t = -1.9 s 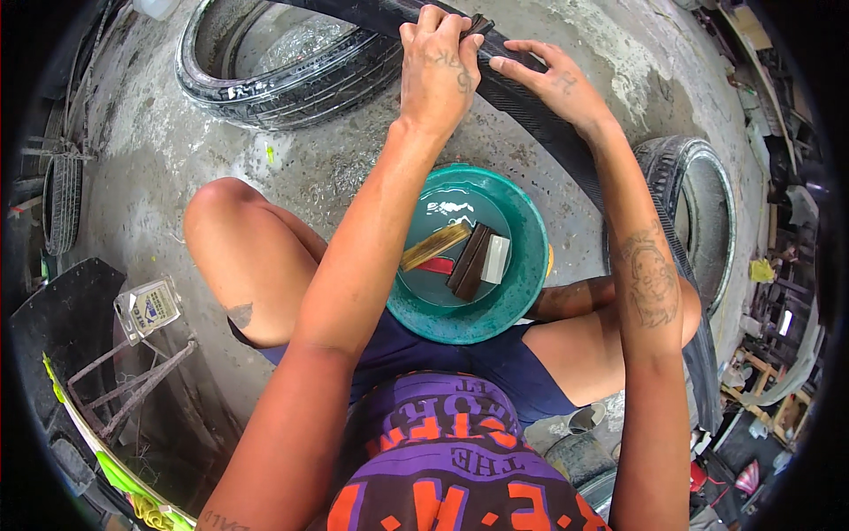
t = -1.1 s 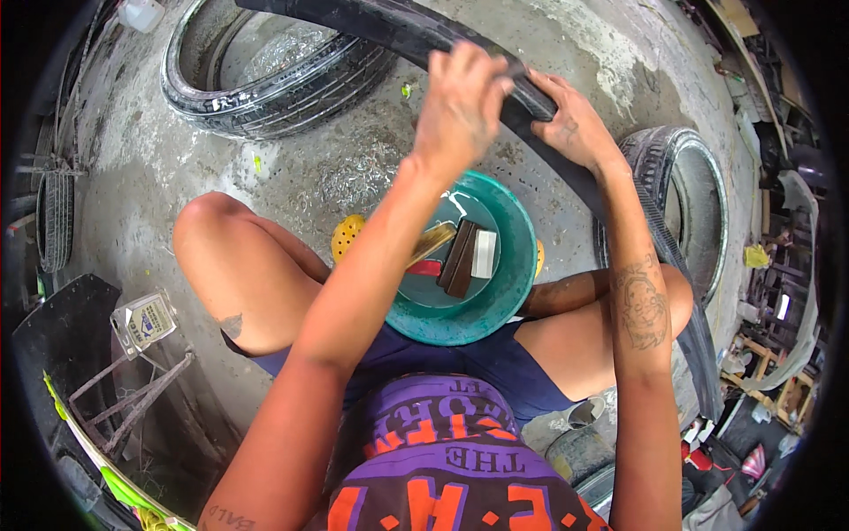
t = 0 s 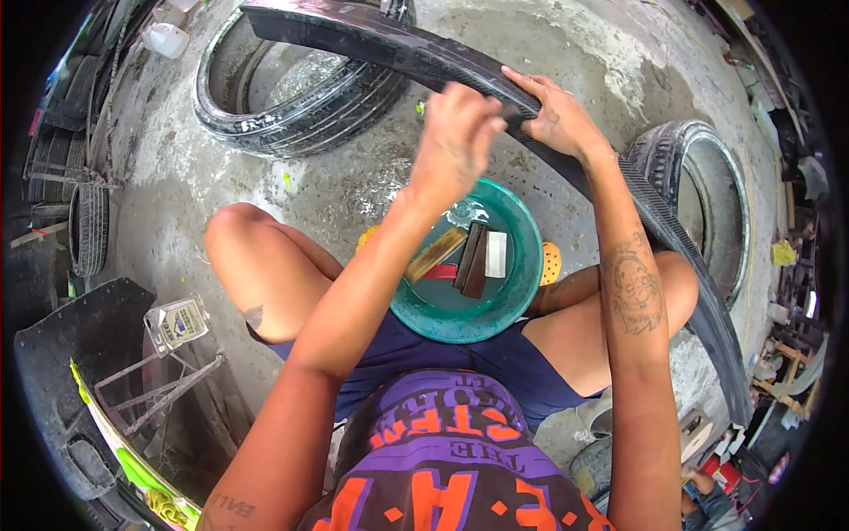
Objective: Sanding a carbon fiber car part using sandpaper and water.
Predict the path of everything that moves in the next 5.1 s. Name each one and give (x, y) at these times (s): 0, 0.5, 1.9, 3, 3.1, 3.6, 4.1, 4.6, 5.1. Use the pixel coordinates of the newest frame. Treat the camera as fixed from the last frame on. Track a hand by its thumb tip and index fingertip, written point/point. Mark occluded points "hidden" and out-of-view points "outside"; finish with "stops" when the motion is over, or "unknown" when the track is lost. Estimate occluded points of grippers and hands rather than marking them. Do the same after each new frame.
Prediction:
long carbon fiber spoiler: (570, 157) (554, 131) (600, 172) (639, 207) (642, 210) (648, 221) (629, 191) (624, 185) (627, 195)
thin brown sanding stick: (457, 49) (434, 40) (425, 41) (406, 32) (406, 32) hidden hidden hidden hidden
black sandpaper sheet with yellow backing: (463, 48) (440, 38) (430, 41) hidden hidden hidden hidden hidden hidden
left hand: (483, 100)/(483, 87) (437, 49)/(431, 42) (425, 50)/(420, 41) (420, 35)/(413, 30) (416, 33)/(408, 27) (407, 26)/(397, 21) (423, 20)/(412, 17) (426, 22)/(415, 18) (408, 36)/(402, 28)
right hand: (528, 123)/(505, 67) (521, 124)/(481, 69) (494, 144)/(484, 80) (673, 270)/(680, 227) (680, 278)/(685, 242) (681, 273)/(693, 248) (684, 257)/(694, 233) (683, 255)/(697, 239) (678, 273)/(694, 255)

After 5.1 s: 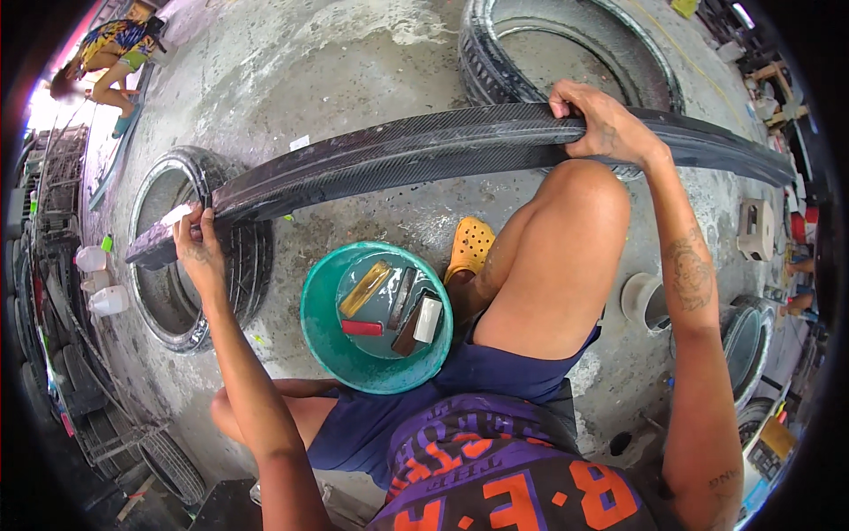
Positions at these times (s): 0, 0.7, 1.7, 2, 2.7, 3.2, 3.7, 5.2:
long carbon fiber spoiler: (438, 145) (483, 129) (465, 127) (469, 123) (471, 121) (467, 125) (466, 125) (409, 159)
thin brown sanding stick: hidden hidden (202, 172) (206, 163) (211, 150) (213, 146) (215, 143) (335, 320)
black sandpaper sheet with yellow backing: hidden hidden (205, 167) (211, 158) (214, 145) (218, 141) (219, 139) (342, 312)
left hand: (205, 211)/(200, 207) (197, 194)/(194, 193) (205, 170)/(199, 173) (210, 159)/(204, 163) (213, 146)/(207, 152) (215, 143)/(209, 148) (216, 140)/(210, 144) (342, 324)/(335, 312)
right hand: (571, 144)/(567, 111) (541, 122)/(541, 96) (535, 95)/(532, 69) (548, 85)/(531, 59) (536, 76)/(520, 57) (531, 78)/(517, 56) (533, 73)/(518, 56) (541, 70)/(563, 93)

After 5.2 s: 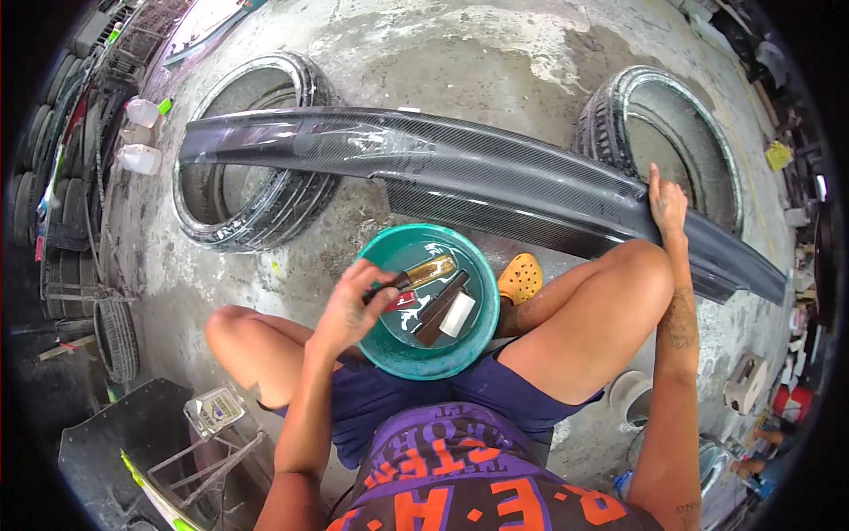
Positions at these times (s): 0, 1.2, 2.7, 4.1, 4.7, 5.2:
long carbon fiber spoiler: (497, 178) (456, 162) stops
thin brown sanding stick: (385, 285) (411, 272) (423, 261) (393, 271) (395, 274) (399, 281)
black sandpaper sheet with yellow backing: (395, 281) (414, 269) (442, 295) (418, 273) (414, 291) (419, 287)
left hand: (390, 292)/(388, 279) (414, 286)/(414, 277) (421, 271)/(415, 255) (409, 271)/(405, 274) (407, 279)/(397, 280) (427, 296)/(425, 283)
right hand: (649, 165)/(653, 191) (454, 284)/(459, 279) (454, 292)/(446, 287) (444, 263)/(442, 258) (420, 264)/(425, 267) (417, 259)/(412, 260)

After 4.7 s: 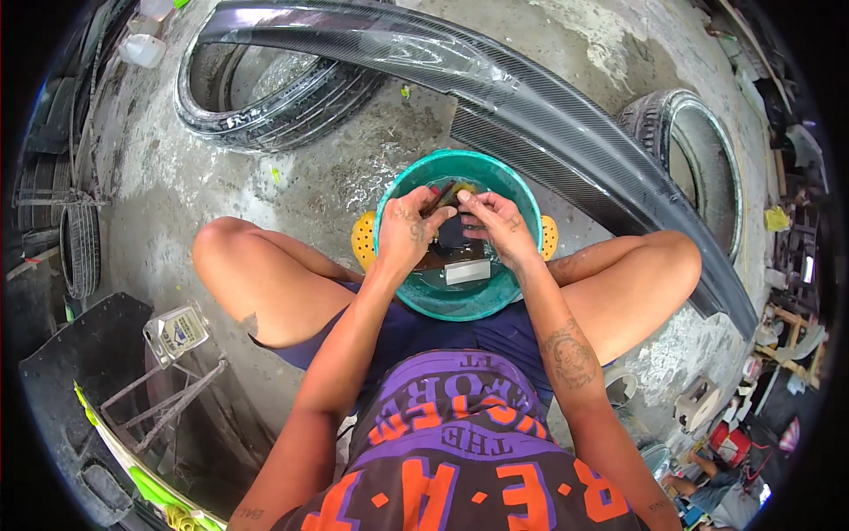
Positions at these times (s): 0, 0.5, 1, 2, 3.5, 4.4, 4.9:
thin brown sanding stick: (435, 200) (445, 208) (424, 197) (367, 144) (351, 173) (416, 195) (312, 143)
black sandpaper sheet with yellow backing: (451, 223) (465, 219) (473, 198) (403, 175) stops
black sandpaper sheet: hidden hidden hidden hidden (456, 219) (488, 217) (446, 190)
left hand: (448, 208)/(434, 208) (474, 230)/(471, 217) (456, 213)/(435, 221) (387, 158)/(381, 142) (365, 175)/(359, 176) (440, 201)/(429, 211) (335, 146)/(328, 148)
right hand: (462, 197)/(461, 202) (469, 190)/(456, 191) (470, 199)/(469, 178) (455, 208)/(450, 188) (458, 237)/(461, 241) (506, 236)/(514, 235) (436, 252)/(430, 238)

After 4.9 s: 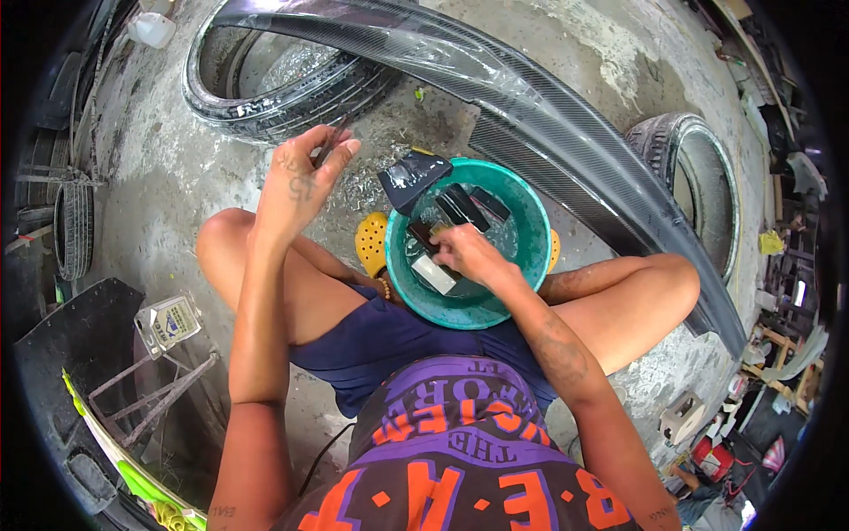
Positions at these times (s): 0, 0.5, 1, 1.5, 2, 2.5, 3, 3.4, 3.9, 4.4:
thin brown sanding stick: (332, 141) (343, 139) (352, 144) (355, 147) (359, 145) (354, 148) (358, 148) (358, 149) (363, 149) (416, 190)
curled sandpaper sheet, mustard yellow and black: hidden hidden hidden hidden hidden hidden (446, 237) (475, 236) (483, 233) (477, 210)
left hand: (356, 146)/(346, 147) (353, 140)/(345, 148) (363, 144)/(348, 155) (366, 150)/(350, 158) (369, 150)/(355, 154) (365, 151)/(349, 161) (367, 153)/(351, 162) (368, 155)/(351, 164) (382, 161)/(367, 165) (460, 209)/(449, 212)
right hand: (442, 258)/(436, 244) (442, 232)/(446, 227) (462, 255)/(448, 240) (481, 254)/(481, 242) (434, 232)/(441, 228) (440, 251)/(445, 251) (449, 244)/(450, 231) (485, 233)/(482, 199) (504, 226)/(493, 194) (502, 222)/(502, 186)

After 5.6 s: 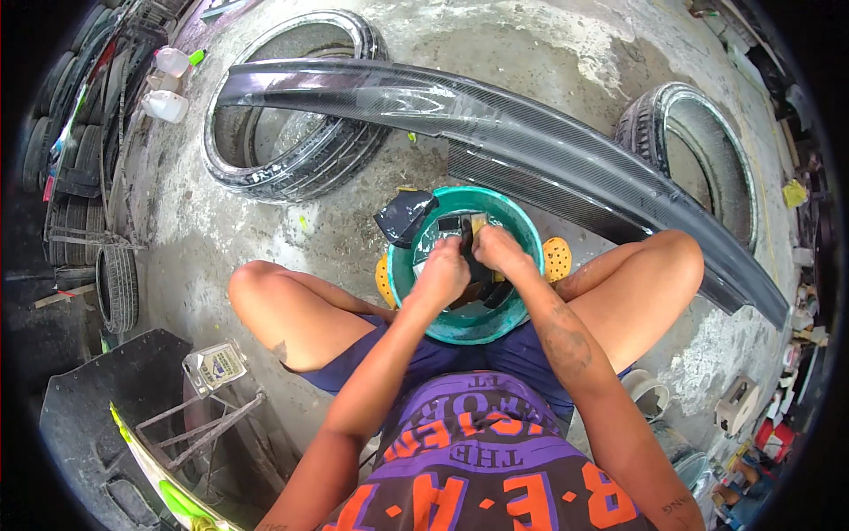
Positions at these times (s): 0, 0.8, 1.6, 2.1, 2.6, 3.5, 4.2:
thin brown sanding stick: hidden (437, 258) (434, 238) (453, 237) (448, 255) (466, 244) (474, 247)
curled sandpaper sheet, mustard yellow and black: (470, 239) (482, 253) (484, 245) (471, 253) (474, 247) (481, 251) (479, 255)
left hand: (456, 257)/(456, 236) (439, 251)/(444, 238) (447, 246)/(440, 221) (460, 244)/(458, 233) (454, 250)/(463, 236) (472, 270)/(477, 238) (483, 272)/(473, 225)
right hand: (478, 250)/(476, 245) (497, 246)/(489, 216) (491, 244)/(500, 232) (489, 238)/(483, 231) (490, 230)/(487, 226) (495, 256)/(487, 227) (492, 246)/(490, 232)

